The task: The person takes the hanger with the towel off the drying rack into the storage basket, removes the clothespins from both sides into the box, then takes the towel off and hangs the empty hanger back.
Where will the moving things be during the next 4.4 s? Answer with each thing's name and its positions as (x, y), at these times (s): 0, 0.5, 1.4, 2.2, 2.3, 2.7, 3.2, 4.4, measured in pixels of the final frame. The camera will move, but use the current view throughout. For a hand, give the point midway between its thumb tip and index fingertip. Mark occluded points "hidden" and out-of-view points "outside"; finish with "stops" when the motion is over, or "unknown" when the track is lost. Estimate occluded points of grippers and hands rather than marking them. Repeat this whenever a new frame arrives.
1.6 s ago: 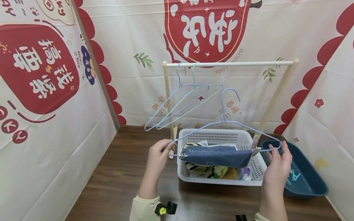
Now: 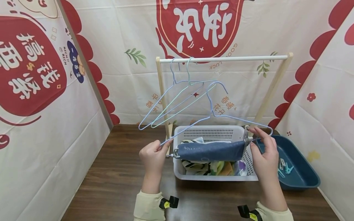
blue wire hanger: (213, 116) (214, 120) (209, 119) (205, 117) (205, 117) (209, 117) (211, 119) (204, 111)
blue towel: (211, 151) (210, 153) (206, 153) (204, 152) (204, 152) (205, 153) (206, 153) (207, 150)
gray clothespin: (247, 136) (247, 143) (248, 147) (243, 146) (244, 147) (247, 148) (248, 149) (270, 147)
gray clothespin: (175, 153) (175, 155) (172, 155) (169, 154) (169, 153) (171, 153) (171, 154) (169, 150)
left hand: (171, 147) (171, 149) (168, 148) (165, 148) (165, 147) (166, 146) (167, 147) (164, 144)
right hand: (259, 133) (255, 137) (252, 145) (252, 150) (253, 151) (257, 152) (261, 153) (285, 150)

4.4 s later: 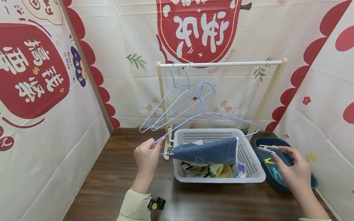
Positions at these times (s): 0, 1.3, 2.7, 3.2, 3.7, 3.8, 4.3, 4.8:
blue wire hanger: (203, 114) (203, 117) (204, 119) (205, 118) (205, 117) (205, 117) (207, 119) (208, 119)
gray clothespin: (268, 149) (282, 157) (282, 161) hidden hidden hidden hidden hidden
right hand: (282, 151) (290, 155) (287, 156) (281, 151) (269, 147) (267, 147) (257, 150) (247, 153)

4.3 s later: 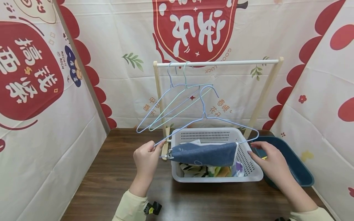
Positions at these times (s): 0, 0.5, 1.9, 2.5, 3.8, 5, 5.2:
blue wire hanger: (205, 118) (206, 118) (204, 120) (203, 121) (205, 122) (207, 125) (208, 125)
blue towel: (205, 154) (206, 154) (202, 156) (200, 155) (210, 156) stops
gray clothespin: (169, 155) (170, 155) (172, 159) (173, 160) (175, 162) (179, 168) (179, 168)
left hand: (164, 148) (165, 149) (167, 153) (166, 154) (169, 155) stops
right hand: (255, 148) (245, 152) (220, 154) (205, 158) (184, 161) (182, 168) (182, 169)

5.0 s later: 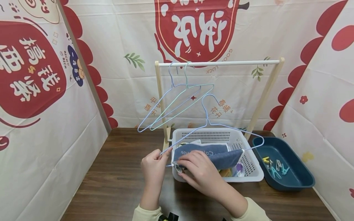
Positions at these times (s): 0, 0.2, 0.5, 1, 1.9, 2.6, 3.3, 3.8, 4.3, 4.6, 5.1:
blue wire hanger: (208, 125) (208, 125) (208, 125) (208, 124) (201, 123) (195, 121) (196, 115) (194, 109) (191, 107) (190, 103) (189, 102)
blue towel: (212, 157) (213, 157) (214, 156) (216, 156) (206, 153) (206, 154) (207, 151) (208, 147) (206, 145) (204, 140) (203, 138)
gray clothespin: (180, 168) (180, 168) (180, 167) (181, 166) (190, 162) (212, 162) (236, 160) (249, 159) (258, 159) (265, 159) (277, 161)
left hand: (171, 156) (171, 156) (171, 156) (172, 156) (167, 156) (160, 157) (161, 151) (163, 147) stops
right hand: (182, 167) (183, 168) (184, 168) (187, 168) (199, 167) (220, 165) (245, 162) (257, 160) (268, 159) (276, 159) (293, 160)

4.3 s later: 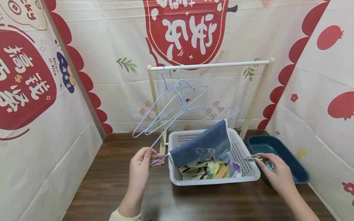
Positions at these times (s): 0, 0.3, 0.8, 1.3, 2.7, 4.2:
blue wire hanger: (185, 109) (184, 106) (182, 104) (173, 103) (172, 100) (190, 104)
blue towel: (201, 146) (199, 141) (198, 139) (195, 138) (194, 137) (203, 142)
gray clothespin: (253, 158) (260, 157) (272, 159) (276, 163) hidden (290, 174)
right hand: (263, 158) (271, 157) (287, 157) (291, 161) (283, 159) (224, 147)

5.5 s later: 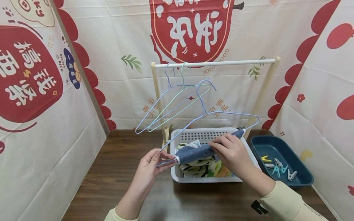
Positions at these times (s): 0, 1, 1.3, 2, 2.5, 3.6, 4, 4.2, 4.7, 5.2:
blue wire hanger: (205, 114) (198, 117) (198, 116) (195, 119) (191, 119) (179, 114) (177, 110) (177, 109) (179, 107) (181, 106)
blue towel: (207, 150) (212, 146) (212, 145) (225, 143) (226, 137) (240, 130) (239, 128) (232, 127) (225, 133) (212, 145)
left hand: (170, 152) (168, 153) (168, 155) (166, 154) (163, 155) (154, 151) (151, 152) (151, 151) (152, 150) (154, 149)
right hand: (215, 146) (230, 135) (233, 130) (245, 113) (253, 108) (272, 106) (269, 107) (260, 110) (243, 120) (221, 132)

